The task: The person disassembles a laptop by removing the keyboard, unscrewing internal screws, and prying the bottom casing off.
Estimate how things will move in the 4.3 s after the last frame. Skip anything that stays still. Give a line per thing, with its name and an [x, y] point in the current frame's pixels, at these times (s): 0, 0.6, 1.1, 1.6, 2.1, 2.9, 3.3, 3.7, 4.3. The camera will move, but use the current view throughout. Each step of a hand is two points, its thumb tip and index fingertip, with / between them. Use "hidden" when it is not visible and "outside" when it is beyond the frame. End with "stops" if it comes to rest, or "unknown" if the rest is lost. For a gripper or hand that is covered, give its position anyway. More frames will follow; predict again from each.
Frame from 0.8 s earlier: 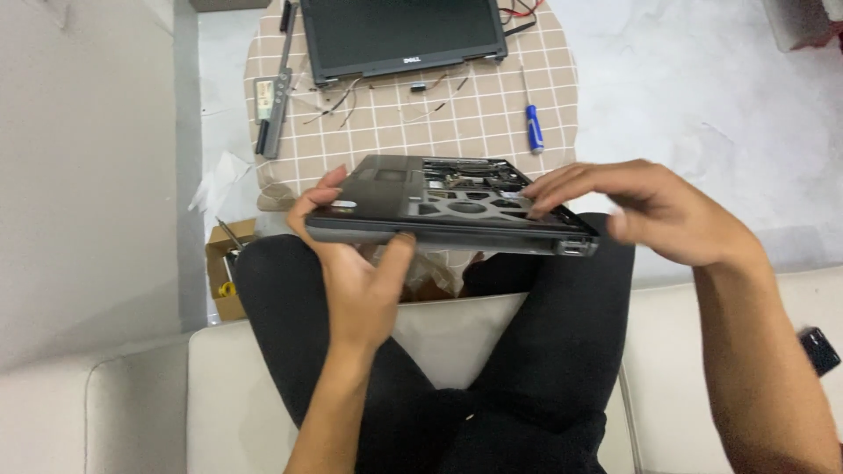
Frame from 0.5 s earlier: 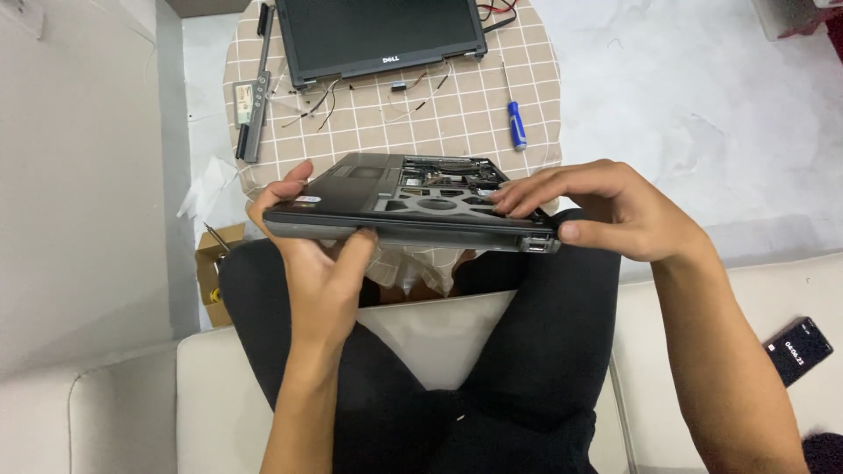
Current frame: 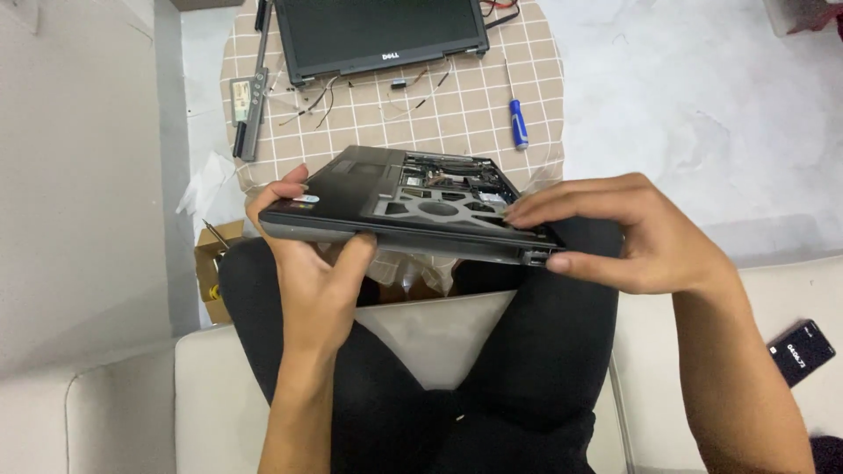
laptop base chassis with motherboard: [411, 236] [399, 232] [401, 230] [397, 235] [399, 228] [400, 222] [406, 223] [347, 250] [364, 275]
black laptop palmrest top cover: [408, 196] [399, 192] [398, 191] [393, 195] [394, 189] [393, 183] [397, 186] [334, 201] [331, 222]
left hand: [364, 237]/[302, 192] [356, 227]/[294, 173] [357, 226]/[292, 178] [355, 235]/[294, 177] [356, 230]/[297, 171] [365, 230]/[296, 178] [360, 222]/[289, 180] [234, 227]/[196, 191] [234, 247]/[231, 183]
right hand: [547, 264]/[518, 228] [535, 246]/[501, 217] [544, 233]/[502, 208] [513, 247]/[487, 215] [519, 234]/[508, 204] [522, 199]/[516, 196] [549, 195]/[523, 187] [489, 244]/[473, 181] [389, 226]/[387, 222]

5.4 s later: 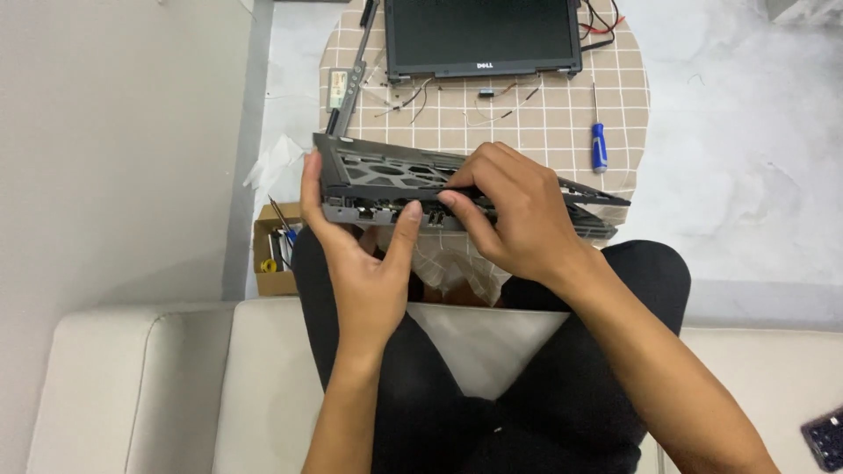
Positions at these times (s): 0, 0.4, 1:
laptop base chassis with motherboard: [441, 215] [438, 200] [425, 198]
black laptop palmrest top cover: [441, 179] [465, 95] [483, 73]
left hand: [410, 204]/[314, 156] [395, 230]/[313, 190] [363, 251]/[311, 222]
right hand: [443, 191]/[456, 190] [484, 112]/[486, 122] [533, 45]/[538, 71]

